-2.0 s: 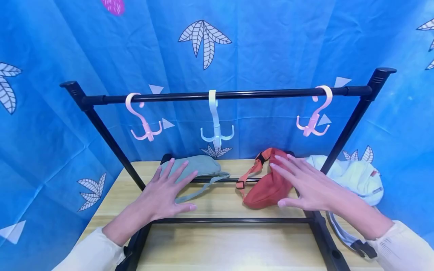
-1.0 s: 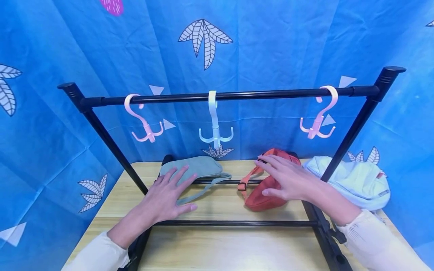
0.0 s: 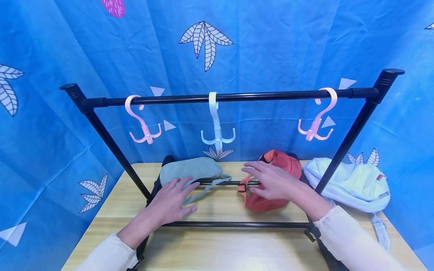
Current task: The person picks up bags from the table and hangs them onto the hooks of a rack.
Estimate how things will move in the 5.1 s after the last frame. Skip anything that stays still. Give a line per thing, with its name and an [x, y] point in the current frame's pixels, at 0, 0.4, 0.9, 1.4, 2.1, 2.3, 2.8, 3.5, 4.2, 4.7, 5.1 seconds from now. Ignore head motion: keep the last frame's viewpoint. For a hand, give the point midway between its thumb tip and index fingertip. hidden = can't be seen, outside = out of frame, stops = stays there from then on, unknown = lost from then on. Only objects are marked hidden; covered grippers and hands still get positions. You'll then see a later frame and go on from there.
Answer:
right hand: [243, 180] [239, 181] [231, 181] [228, 181] [220, 186] [219, 185] [215, 186] [214, 185] [213, 184] [214, 182] [213, 179]

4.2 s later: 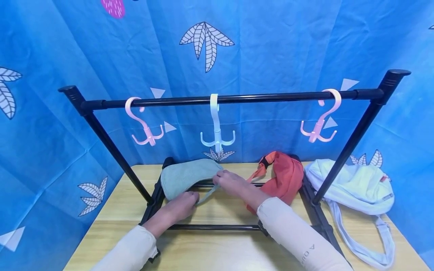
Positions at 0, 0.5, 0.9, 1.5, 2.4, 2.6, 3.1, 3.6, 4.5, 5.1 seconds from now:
left hand: [193, 206] [195, 203] [195, 200] [190, 197] [178, 193] [177, 193] [173, 191] [168, 186] [157, 177] [153, 171]
right hand: [214, 186] [215, 184] [214, 181] [211, 180] [208, 183] [209, 184] [208, 183] [207, 179] [202, 172] [200, 168]

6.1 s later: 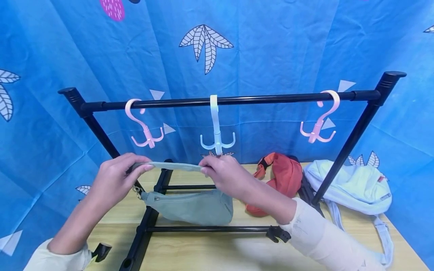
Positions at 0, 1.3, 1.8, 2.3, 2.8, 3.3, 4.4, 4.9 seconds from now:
sage green shoulder bag: [191, 207] [181, 206] [179, 205] [180, 198] [180, 191] [180, 189] [182, 198] [182, 202]
left hand: [147, 165] [136, 152] [130, 147] [124, 141] [124, 132] [126, 127] [130, 138] [133, 146]
right hand: [197, 171] [186, 162] [183, 155] [180, 146] [178, 140] [177, 140] [178, 153] [179, 160]

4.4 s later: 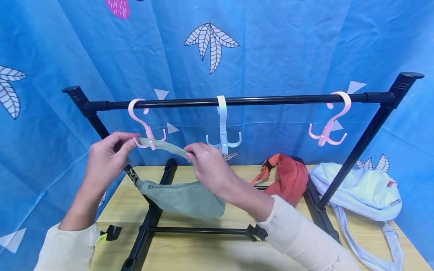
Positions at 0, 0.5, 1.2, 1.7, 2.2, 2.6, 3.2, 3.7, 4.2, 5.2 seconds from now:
left hand: [133, 138] [137, 146] [141, 157] [142, 163] [139, 168] [139, 169] [141, 168] [137, 172] [136, 180] [163, 192]
right hand: [182, 153] [182, 161] [187, 170] [190, 173] [195, 175] [199, 180] [205, 185] [218, 190] [231, 192] [251, 201]

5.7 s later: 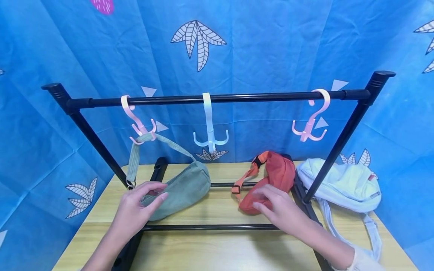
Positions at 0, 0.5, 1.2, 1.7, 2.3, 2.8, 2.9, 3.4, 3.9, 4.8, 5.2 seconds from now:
left hand: [164, 191] [172, 195] [184, 200] [198, 205] [206, 211] [210, 213] [211, 213] [217, 215] [221, 216] [236, 220] [242, 220]
right hand: [250, 201] [259, 205] [266, 210] [270, 211] [277, 215] [287, 218] [288, 218] [293, 220] [302, 224] [320, 228] [327, 229]

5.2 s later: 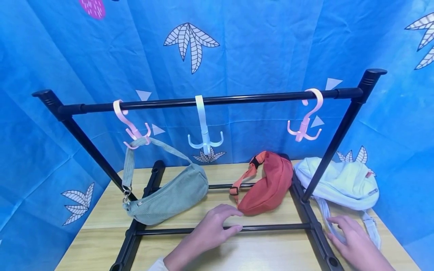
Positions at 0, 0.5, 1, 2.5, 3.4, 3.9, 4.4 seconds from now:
white shoulder bag: [338, 183] [338, 183] [338, 183] [341, 186] [344, 190] [346, 191] [348, 192]
left hand: [240, 222] [249, 221] [255, 221] [280, 224] [302, 227] [315, 231] [325, 233]
right hand: [326, 229] [335, 234] [342, 245] [345, 244] [342, 243] [338, 241] [336, 240]

